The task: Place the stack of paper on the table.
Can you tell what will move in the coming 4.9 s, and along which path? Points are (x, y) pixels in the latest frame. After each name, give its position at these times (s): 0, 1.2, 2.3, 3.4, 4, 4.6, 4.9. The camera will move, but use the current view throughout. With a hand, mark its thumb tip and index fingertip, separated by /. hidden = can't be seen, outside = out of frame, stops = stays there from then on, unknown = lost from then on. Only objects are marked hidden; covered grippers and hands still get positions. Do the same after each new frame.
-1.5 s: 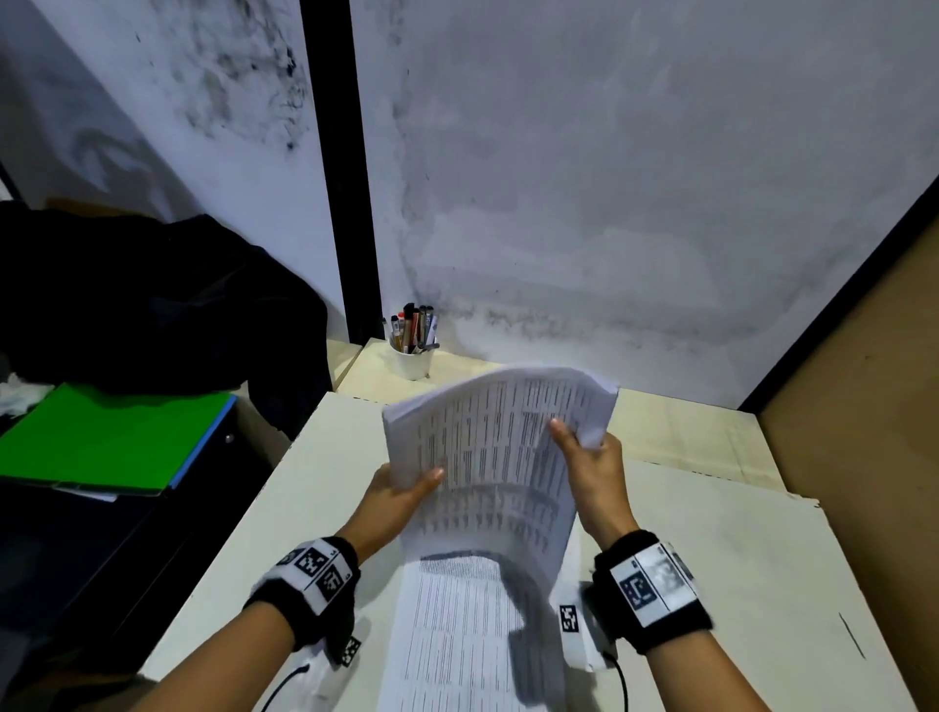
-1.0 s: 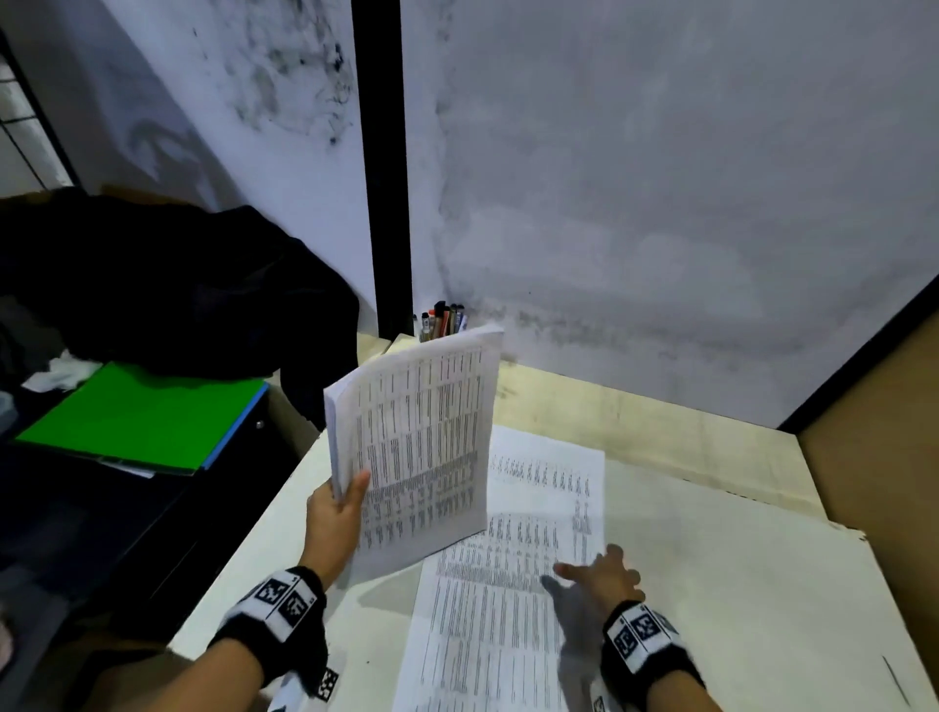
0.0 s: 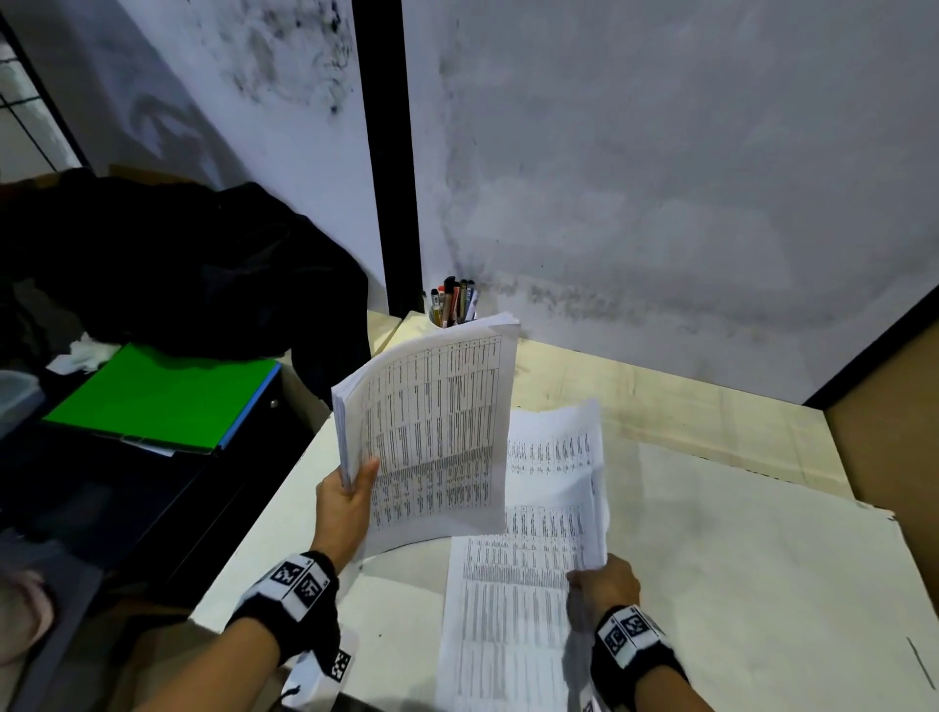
thick stack of printed paper: (430, 437) (462, 398) (528, 500) (535, 464) (529, 469) (532, 476) (537, 477)
loose printed sheets: (525, 558) hidden (568, 454) hidden hidden hidden hidden
left hand: (374, 455)/(379, 457) (474, 443)/(494, 455) (492, 461)/(477, 432) (472, 406)/(483, 401) (475, 381)/(484, 371) (475, 419)/(469, 408) (483, 422)/(477, 410)
right hand: (570, 580)/(585, 576) (613, 475)/(612, 458) (605, 472)/(610, 435) (629, 403)/(609, 389) (635, 396)/(608, 403) (597, 439)/(601, 432) (609, 438)/(614, 430)

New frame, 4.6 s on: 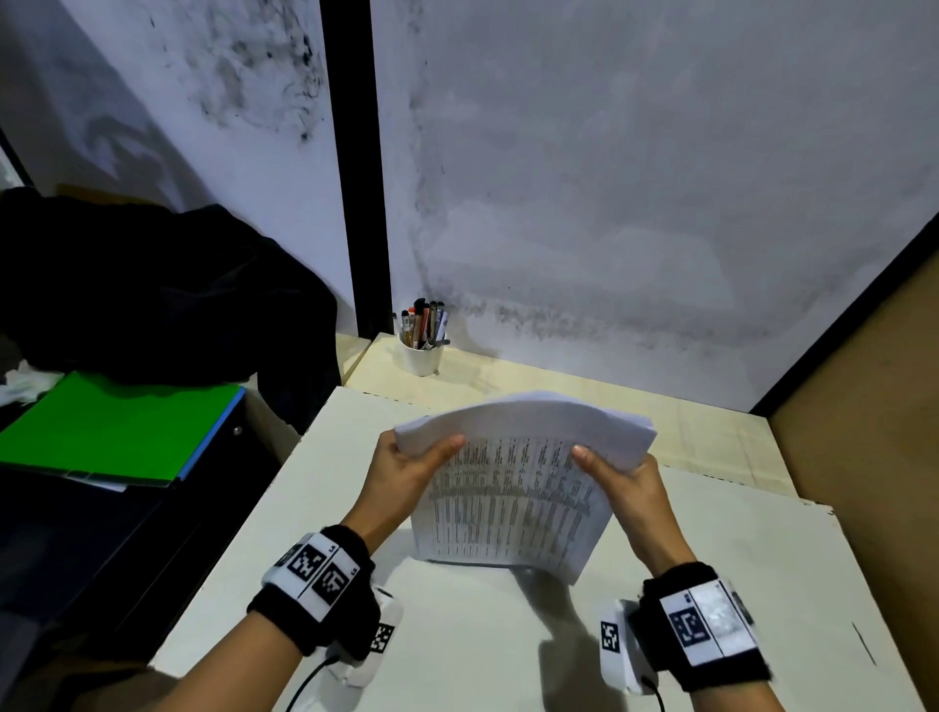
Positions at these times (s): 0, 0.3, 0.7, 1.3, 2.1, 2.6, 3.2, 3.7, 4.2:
thick stack of printed paper: (514, 486) (518, 487) (518, 487) (516, 489) (519, 494) (521, 472) (532, 464) (526, 469) (535, 456)
left hand: (457, 433)/(451, 423) (465, 436)/(459, 425) (474, 454)/(470, 442) (460, 504)/(463, 491) (466, 503)/(465, 488) (472, 496)/(476, 491) (477, 473)/(482, 485) (473, 481)/(481, 489) (476, 484)/(476, 478)
right hand: (573, 448)/(576, 441) (583, 447)/(588, 438) (557, 477)/(562, 464) (555, 504)/(549, 494) (552, 521)/(553, 504) (565, 496)/(563, 502) (592, 489)/(596, 478) (589, 498)/(595, 481) (582, 503)/(580, 485)

